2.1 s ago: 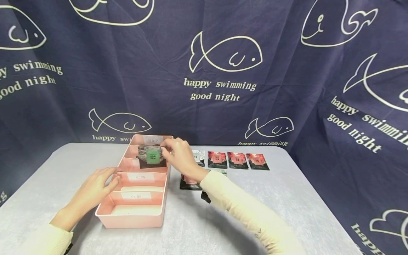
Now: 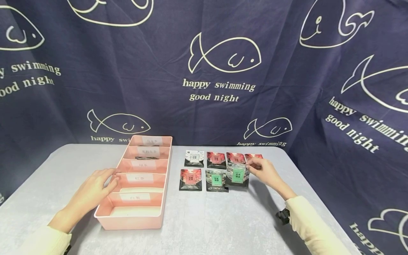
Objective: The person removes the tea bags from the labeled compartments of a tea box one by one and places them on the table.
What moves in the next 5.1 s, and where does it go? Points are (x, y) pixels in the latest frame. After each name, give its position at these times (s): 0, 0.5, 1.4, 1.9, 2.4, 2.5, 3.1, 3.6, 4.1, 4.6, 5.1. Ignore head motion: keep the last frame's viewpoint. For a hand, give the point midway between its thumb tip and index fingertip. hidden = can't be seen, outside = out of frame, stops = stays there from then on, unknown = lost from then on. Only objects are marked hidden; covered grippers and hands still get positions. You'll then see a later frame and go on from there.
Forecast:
right hand: (251, 168) (256, 171) (252, 172) (252, 168) (235, 166) (231, 166) (210, 167) (190, 164) (174, 157) (161, 157) (156, 156)

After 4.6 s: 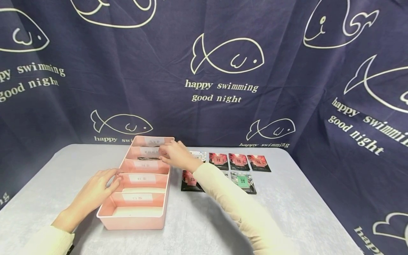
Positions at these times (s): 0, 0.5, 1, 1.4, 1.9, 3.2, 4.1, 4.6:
teal labeled tea bag: hidden hidden (147, 157) (148, 156) (149, 156) (159, 146) (185, 150) (209, 159)
right hand: (163, 158) (158, 156) (158, 157) (162, 155) (162, 155) (168, 140) (196, 143) (220, 153)

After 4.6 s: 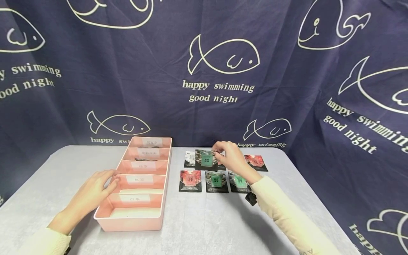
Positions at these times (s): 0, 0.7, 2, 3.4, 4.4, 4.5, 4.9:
teal labeled tea bag: (207, 159) (239, 170) (267, 181) (261, 184) stops
right hand: (217, 153) (252, 164) (281, 174) (273, 172) (242, 169) (238, 169) (218, 170)

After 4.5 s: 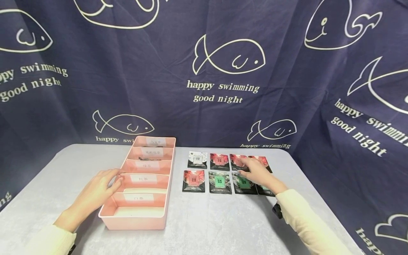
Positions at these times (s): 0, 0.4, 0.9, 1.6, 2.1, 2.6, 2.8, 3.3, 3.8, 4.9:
teal labeled tea bag: (149, 158) (149, 158) (149, 158) (149, 158) (149, 158) (149, 158) (149, 158) (150, 157) (152, 155) (173, 147)
right hand: (242, 169) (222, 171) (201, 169) (176, 161) (165, 159) (161, 161) (161, 162) (161, 160) (164, 152) (185, 142)

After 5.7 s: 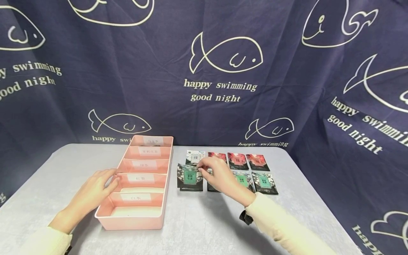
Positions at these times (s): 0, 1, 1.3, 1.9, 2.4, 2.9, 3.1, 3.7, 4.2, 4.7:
teal labeled tea bag: (190, 176) (189, 208) stops
right hand: (201, 170) (201, 198) (201, 196) (201, 195) (201, 194) (194, 182) (190, 175) (179, 156) (170, 147) (164, 145)

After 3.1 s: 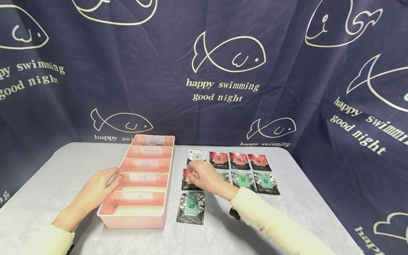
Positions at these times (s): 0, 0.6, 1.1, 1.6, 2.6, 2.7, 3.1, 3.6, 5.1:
yellow labeled tea bag: hidden hidden hidden hidden hidden hidden (152, 144) (156, 142) (185, 144)
right hand: (192, 174) (181, 156) (172, 146) (166, 144) (162, 147) (162, 147) (163, 145) (167, 140) (197, 137)

